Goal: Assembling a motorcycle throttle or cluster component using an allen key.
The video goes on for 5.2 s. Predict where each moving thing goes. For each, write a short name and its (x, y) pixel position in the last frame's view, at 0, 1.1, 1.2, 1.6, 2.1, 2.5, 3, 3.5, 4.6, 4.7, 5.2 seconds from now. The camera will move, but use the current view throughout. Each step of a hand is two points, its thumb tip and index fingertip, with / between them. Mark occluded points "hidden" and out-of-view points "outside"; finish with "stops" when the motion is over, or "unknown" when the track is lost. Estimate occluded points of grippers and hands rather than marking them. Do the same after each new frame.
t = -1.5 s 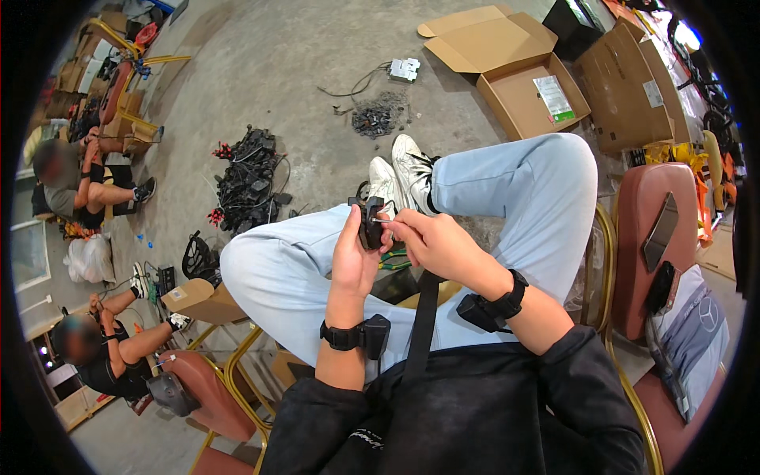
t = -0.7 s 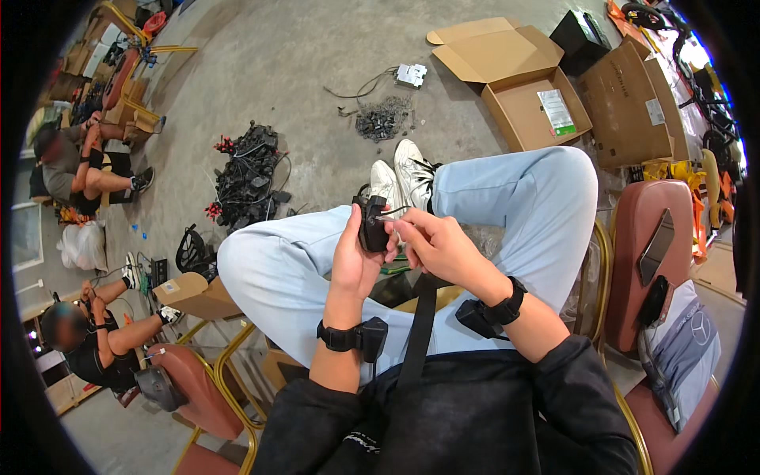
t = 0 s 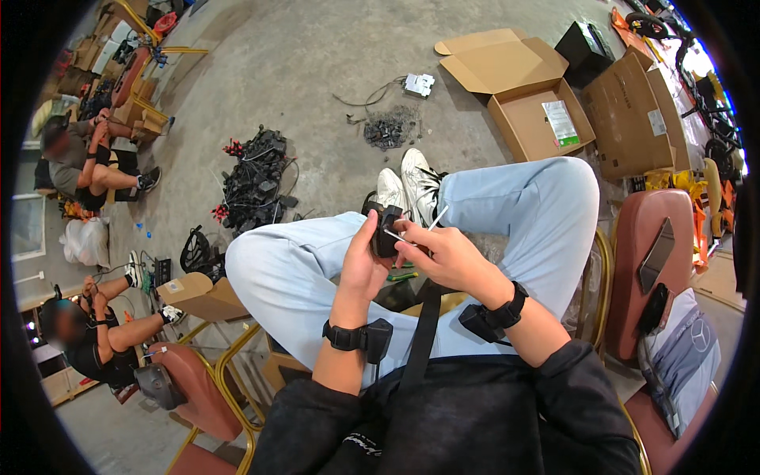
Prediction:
black plastic handlebar component with cable: (386, 230) (363, 243) (359, 249) (334, 247) (322, 235) (349, 234) (364, 228) (359, 222) stops
silver allen key: (431, 226) (382, 244) (369, 248) (374, 241) (322, 242) (364, 230) (407, 223) (368, 223) (374, 217) (374, 218) (400, 218)
left hand: (369, 212)/(401, 218) (346, 226)/(373, 238) (342, 230)/(368, 242) (319, 233)/(342, 240) (305, 226)/(335, 227) (331, 219)/(368, 223) (347, 213)/(378, 218) (342, 207)/(373, 216) (347, 205)/(369, 219) (346, 205)/(370, 220) (353, 206)/(377, 218)
right hand: (401, 246)/(404, 243) (386, 253)/(395, 259) (377, 258)/(391, 266) (351, 263)/(372, 265) (325, 250)/(337, 254) (364, 240)/(367, 246) (378, 241)/(383, 243) (372, 231)/(374, 248) (378, 226)/(376, 243) (378, 224)/(377, 236) (381, 236)/(389, 234)

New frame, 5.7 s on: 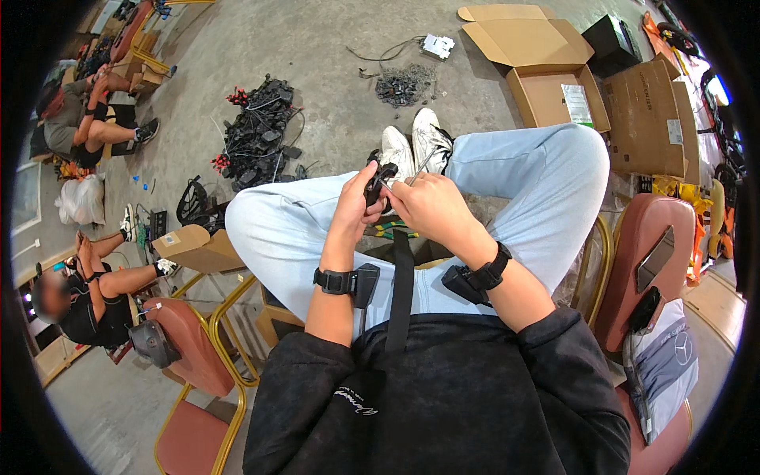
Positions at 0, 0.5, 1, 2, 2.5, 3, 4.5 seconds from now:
black plastic handlebar component with cable: (378, 180) (374, 180) (379, 181) (378, 182) (363, 175) (373, 176) (371, 175)
silver allen key: (418, 173) (389, 182) (415, 171) (416, 172) (386, 181) (384, 179) (413, 170)
left hand: (371, 165)/(379, 182) (363, 161)/(387, 176) (372, 164)/(383, 181) (371, 165)/(381, 181) (350, 157)/(378, 165) (363, 160)/(385, 172) (360, 159)/(377, 173)

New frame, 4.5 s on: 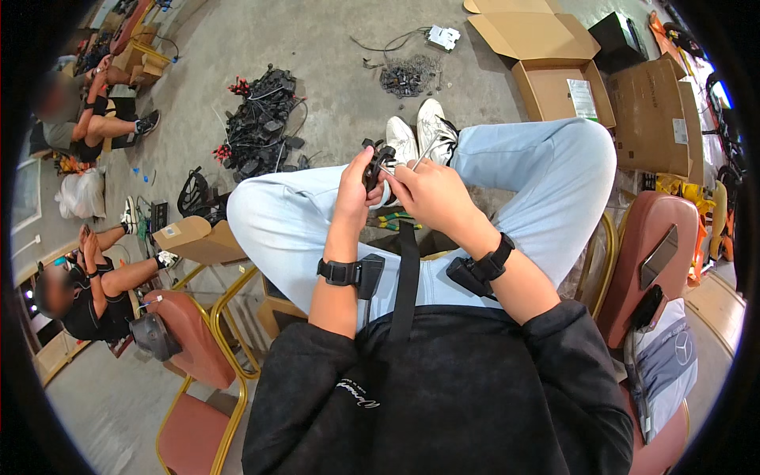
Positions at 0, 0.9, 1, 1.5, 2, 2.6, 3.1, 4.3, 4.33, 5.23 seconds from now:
silver allen key: (419, 160) (419, 162) (419, 158) (390, 168) (417, 167) (389, 171) stops
right hand: (393, 182)/(402, 180) (389, 181)/(402, 186) (392, 183)/(400, 179) (391, 180)/(399, 184) (394, 178)/(408, 185) (391, 178)/(399, 191) (387, 174)/(388, 196) (390, 180)/(392, 182) (390, 180)/(392, 182) (390, 177)/(395, 189)

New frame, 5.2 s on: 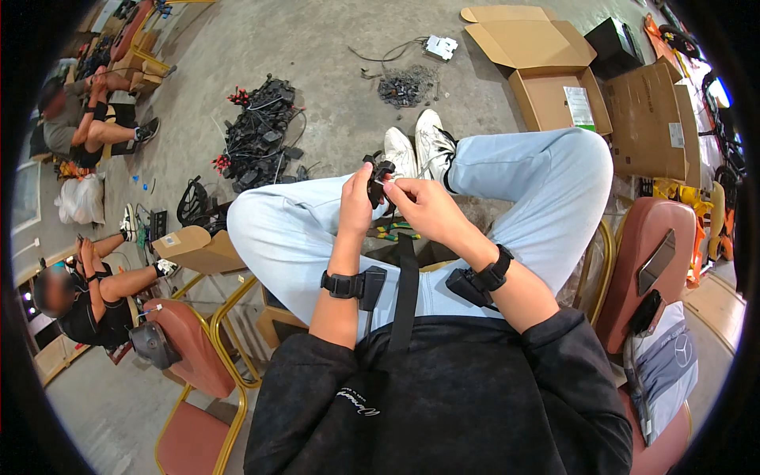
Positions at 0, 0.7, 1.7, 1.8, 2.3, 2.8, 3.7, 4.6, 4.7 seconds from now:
black plastic handlebar component with cable: (378, 180) (374, 180) (375, 178) (361, 179) (352, 180) (359, 179) (356, 184) (281, 228) (288, 205)
silver allen key: (384, 182) (384, 179) (380, 191) (369, 233) (470, 292) (472, 269) (523, 313) (437, 313) (439, 301)
left hand: (365, 164)/(386, 174) (362, 163)/(385, 173) (363, 163)/(384, 175) (347, 161)/(373, 171) (338, 164)/(364, 171) (341, 161)/(370, 169) (340, 166)/(368, 174) (252, 196)/(296, 202) (254, 178)/(299, 185)
right hand: (389, 190)/(393, 201) (389, 189)/(388, 207) (388, 199)/(396, 218) (382, 238)/(395, 248) (446, 326)/(467, 317) (463, 313)/(478, 306) (501, 340)/(522, 342) (438, 349)/(442, 341) (437, 344)/(442, 336)

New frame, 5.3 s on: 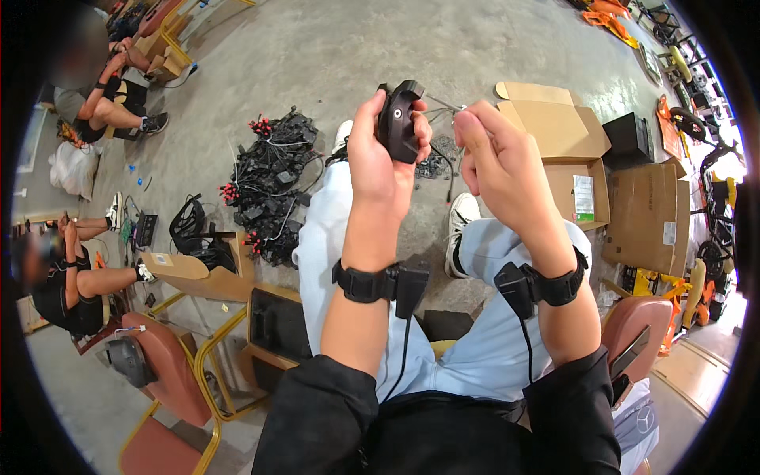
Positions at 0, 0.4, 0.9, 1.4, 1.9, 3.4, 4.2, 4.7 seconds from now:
black plastic handlebar component with cable: (399, 121) (415, 138) (419, 142) (407, 149) (404, 144) (406, 156) stops
silver allen key: (449, 107) (417, 148) (481, 150) (481, 149) (423, 153) (482, 162) (472, 166) (480, 160)
left hand: (379, 94)/(418, 106) (387, 116)/(427, 115) (395, 116)/(431, 125) (395, 116)/(423, 139) (386, 112)/(419, 125) (403, 125)/(424, 150) (390, 114)/(422, 142) (396, 117)/(420, 146)
right hand: (460, 126)/(457, 136) (437, 169)/(430, 158) (448, 170)/(460, 166) (443, 181)/(447, 163) (438, 167)/(435, 185) (430, 186)/(446, 186) (424, 179)/(425, 193) (426, 180)/(451, 194)

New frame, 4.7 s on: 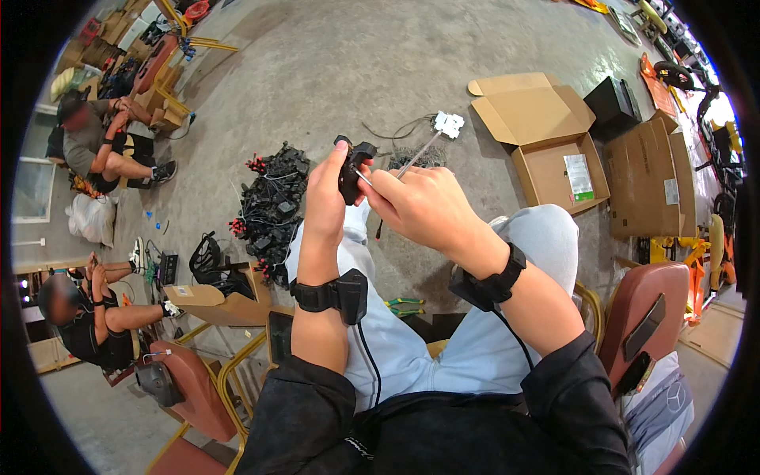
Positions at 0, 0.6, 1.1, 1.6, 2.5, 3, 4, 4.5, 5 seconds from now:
black plastic handlebar component with cable: (353, 170) (355, 171) (351, 169) (338, 164) (345, 159) (356, 160) (338, 166) (348, 172) (349, 170)
silver allen key: (414, 159) (412, 151) (409, 157) (409, 156) (369, 161) (415, 164) (388, 158) (408, 153) (405, 155)
left hand: (336, 140)/(366, 159) (341, 143)/(368, 164) (333, 142)/(364, 157) (317, 140)/(350, 148) (324, 133)/(359, 147) (339, 136)/(372, 154) (321, 140)/(355, 153) (332, 147)/(360, 158) (334, 144)/(362, 162)
right hand: (368, 188)/(394, 195) (370, 187)/(389, 188) (370, 184)/(374, 186) (365, 183)/(373, 197) (373, 170)/(370, 200) (375, 185)/(393, 206) (350, 194)/(364, 198) (368, 184)/(379, 192) (364, 189)/(374, 182)

